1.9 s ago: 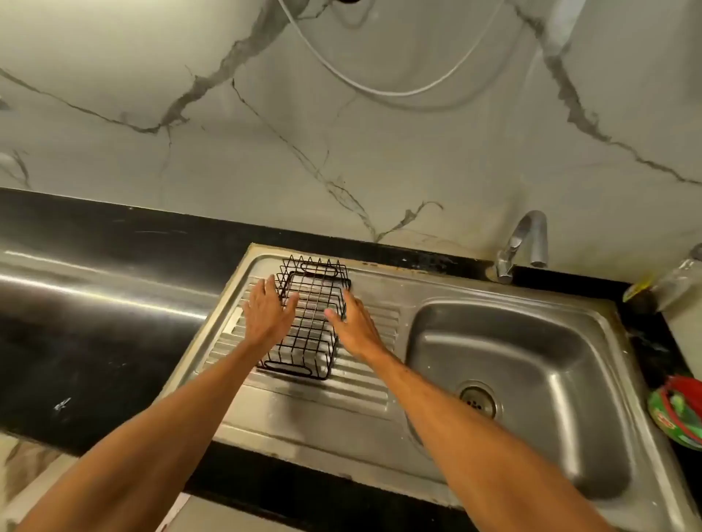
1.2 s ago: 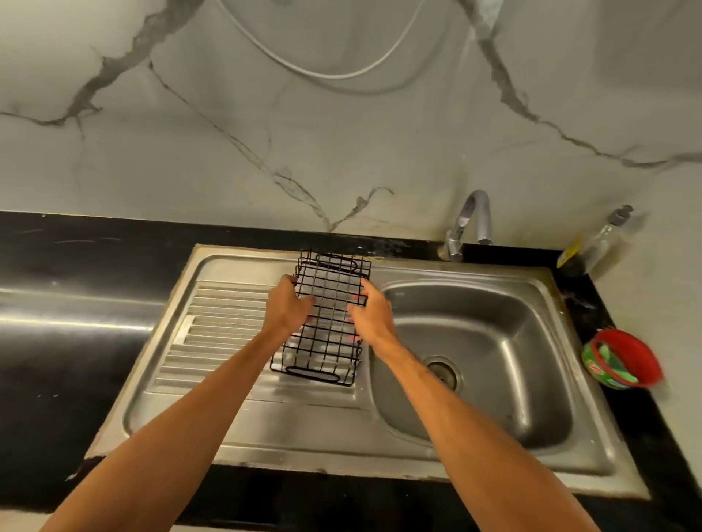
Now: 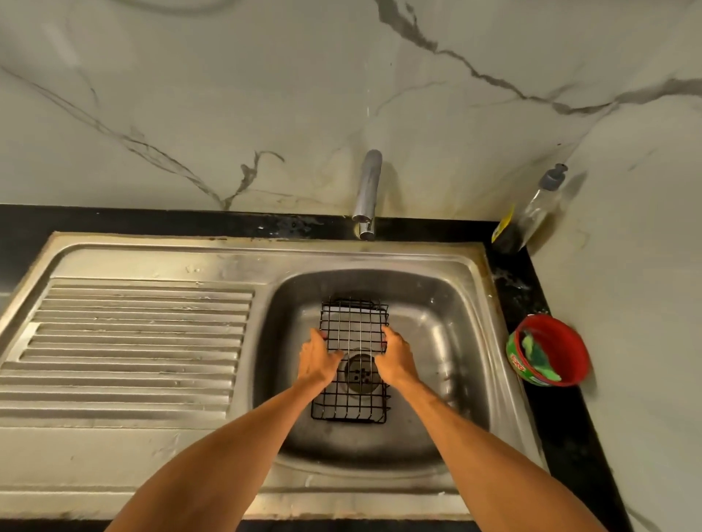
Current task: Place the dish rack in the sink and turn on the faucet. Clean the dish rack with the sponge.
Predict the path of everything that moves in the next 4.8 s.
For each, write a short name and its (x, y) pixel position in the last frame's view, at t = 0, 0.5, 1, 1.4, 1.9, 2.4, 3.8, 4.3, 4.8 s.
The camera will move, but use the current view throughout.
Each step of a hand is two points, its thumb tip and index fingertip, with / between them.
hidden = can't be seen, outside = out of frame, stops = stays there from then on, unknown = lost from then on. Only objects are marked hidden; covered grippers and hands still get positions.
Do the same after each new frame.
black wire dish rack: (353, 360) (357, 367) (357, 367) (357, 367) (357, 367) (357, 367) (357, 367) (354, 359) (332, 339)
green sponge: (537, 356) (537, 356) (537, 356) (537, 356) (537, 356) (531, 349) (412, 349) (410, 326) (385, 281)
left hand: (344, 352)/(327, 337) (330, 302)/(317, 289) (326, 246)/(312, 224) (320, 253)/(311, 227) (361, 322)/(355, 299) (432, 334)/(436, 316) (402, 371)/(338, 329) (366, 355)/(327, 323) (319, 338)/(330, 310)
right hand: (383, 357)/(385, 326) (373, 277)/(385, 258) (363, 231)/(364, 228) (349, 268)/(347, 228) (419, 325)/(409, 310) (534, 353)/(539, 345) (412, 347)/(412, 339) (410, 330)/(414, 309) (396, 286)/(387, 270)

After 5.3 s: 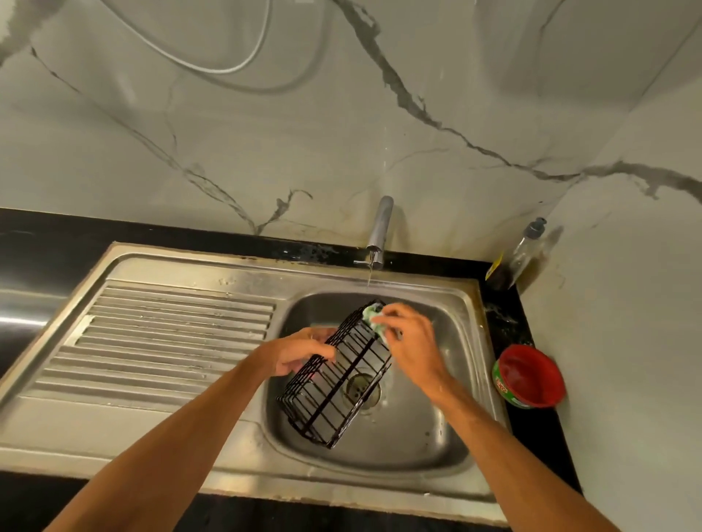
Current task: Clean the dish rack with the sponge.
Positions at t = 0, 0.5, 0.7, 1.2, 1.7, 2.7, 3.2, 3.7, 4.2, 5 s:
black wire dish rack: (338, 374) (363, 365) (365, 360) (364, 353) (362, 343) (350, 360) (345, 348) (348, 336) (353, 329) (349, 330)
green sponge: (375, 318) (394, 333) (396, 336) (379, 352) (378, 348) (410, 347) (400, 327) (366, 304) (411, 315) (403, 316)
left hand: (338, 363)/(343, 334) (348, 359)/(359, 336) (360, 354)/(360, 332) (364, 347)/(358, 328) (354, 328)/(349, 333) (332, 340)/(349, 358) (332, 345)/(362, 349) (326, 339)/(357, 337) (331, 331)/(358, 330) (333, 328)/(367, 337)
right hand: (382, 332)/(373, 319) (402, 361)/(391, 345) (409, 348)/(399, 332) (392, 378)/(377, 365) (391, 370)/(376, 356) (411, 369)/(411, 352) (399, 353)/(397, 330) (377, 330)/(366, 305) (418, 339)/(411, 312) (405, 326)/(399, 304)

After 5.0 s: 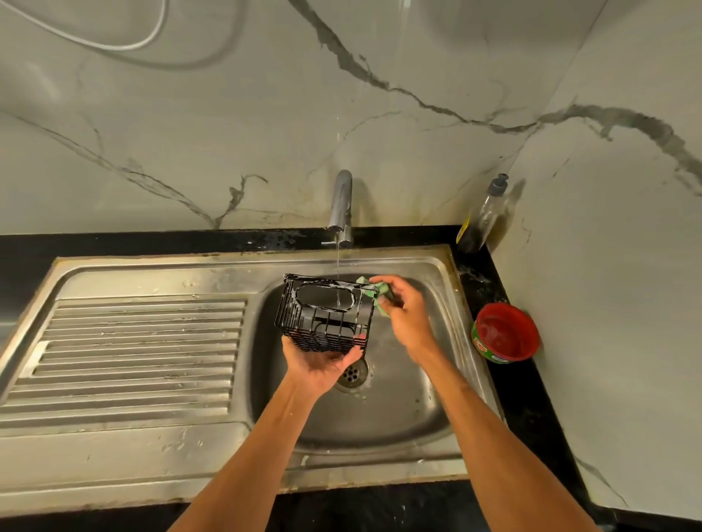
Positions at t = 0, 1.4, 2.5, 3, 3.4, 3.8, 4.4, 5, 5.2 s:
black wire dish rack: (325, 314) (344, 314) (348, 309) (356, 302) (345, 300) (339, 298) (326, 316) (320, 309) (321, 307)
green sponge: (376, 292) (369, 283) (336, 283) (348, 265) (322, 277) (335, 274) (382, 269) (388, 263) (394, 284)
left hand: (307, 315)/(344, 318) (344, 320)/(323, 309) (325, 309)/(301, 312) (328, 301)/(307, 306) (320, 295)/(300, 306) (314, 304)/(300, 304) (299, 320)/(280, 329) (291, 317)/(280, 329) (284, 332)/(282, 337)
right hand: (379, 303)/(370, 281) (374, 293)/(366, 272) (348, 304)/(336, 286) (356, 277)/(348, 261) (336, 302)/(319, 281) (349, 292)/(337, 273) (393, 279)/(383, 259) (397, 273)/(387, 256) (396, 284)/(396, 269)

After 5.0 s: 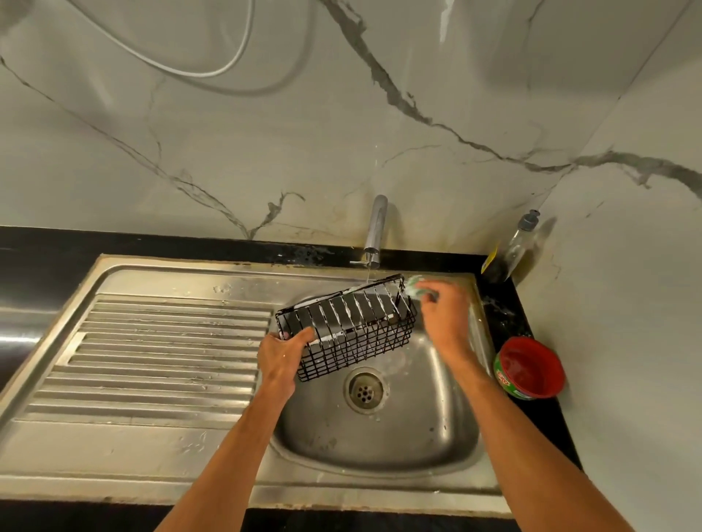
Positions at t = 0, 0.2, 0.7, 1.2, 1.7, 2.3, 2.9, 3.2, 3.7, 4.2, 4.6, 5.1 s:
black wire dish rack: (347, 327) (347, 325) (356, 351) (371, 354) (368, 328) (359, 319) (356, 319) (356, 318) (353, 323) (364, 325) (387, 323) (376, 310)
green sponge: (416, 287) (419, 308) (406, 293) (394, 292) (341, 290) (357, 287) (393, 292) (374, 293) (388, 298) (400, 291) (391, 282) (359, 280)
left hand: (318, 332)/(306, 342) (310, 346)/(307, 350) (314, 393)/(298, 390) (380, 350)/(345, 303) (371, 342)/(348, 296) (372, 335)/(342, 288) (363, 334)/(326, 288) (369, 325)/(332, 287) (360, 335)/(323, 291) (350, 357)/(323, 298) (364, 356)/(349, 298) (357, 346)/(338, 298)
right hand: (424, 297)/(415, 280) (421, 309)/(422, 294) (412, 296)/(407, 290) (399, 290)/(395, 282) (352, 307)/(336, 290) (381, 297)/(362, 281) (405, 297)/(394, 283) (387, 301)/(374, 284) (401, 306)/(388, 291) (402, 295)/(393, 285) (396, 283)/(391, 283) (368, 293)/(359, 275)

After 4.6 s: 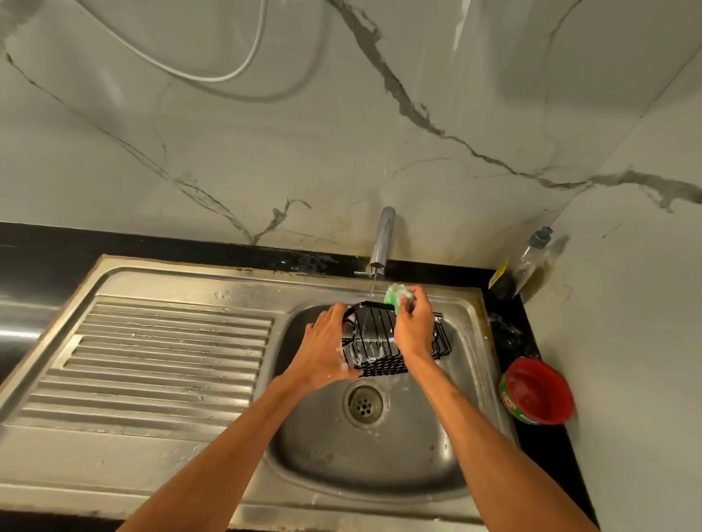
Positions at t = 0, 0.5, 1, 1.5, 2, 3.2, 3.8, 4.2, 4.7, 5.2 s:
black wire dish rack: (392, 339) (380, 325) (363, 331) (364, 333) (372, 332) (362, 331) (348, 335) (333, 344) (329, 359) (335, 340)
green sponge: (397, 296) (364, 294) (392, 298) (362, 299) (365, 291) (355, 336) (408, 285) (344, 296) (401, 329) (345, 341)
left hand: (366, 372)/(353, 311) (359, 361)/(342, 310) (347, 363)/(321, 315) (340, 340)/(322, 319) (346, 334)/(328, 309) (329, 331)/(312, 320) (313, 341)/(294, 314) (293, 354)/(280, 322) (280, 366)/(275, 340) (294, 347)/(282, 329)
right hand: (402, 298)/(397, 296) (373, 308)/(364, 288) (400, 304)/(393, 288) (359, 319)/(355, 300) (373, 316)/(361, 295) (368, 351)/(356, 343) (409, 296)/(405, 277) (357, 305)/(342, 296) (405, 324)/(398, 312) (365, 353)/(345, 341)

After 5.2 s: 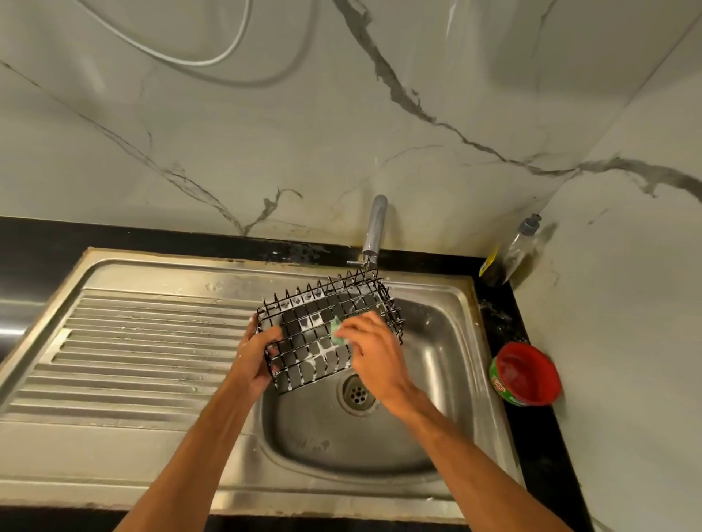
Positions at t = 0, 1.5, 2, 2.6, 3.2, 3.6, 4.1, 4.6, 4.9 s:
black wire dish rack: (329, 330) (365, 352) (367, 342) (356, 350) (366, 352) (350, 345) (343, 334) (348, 325) (349, 314)
green sponge: (339, 330) (411, 337) (423, 312) (369, 295) (365, 280) (366, 274) (353, 314) (365, 310) (367, 306)
left hand: (288, 338)/(276, 320) (370, 390)/(369, 366) (332, 352)/(328, 314) (333, 334)/(338, 293) (342, 333)/(355, 293) (334, 323)/(341, 283) (329, 314)/(334, 273) (333, 313)/(342, 269) (332, 306)/(342, 262)
right hand: (360, 341)/(339, 330) (393, 335)/(392, 313) (402, 313)/(414, 287) (366, 298)/(375, 288) (368, 288)/(371, 273) (380, 289)/(370, 271) (362, 315)/(353, 310) (375, 313)/(362, 306) (376, 318)/(368, 313)

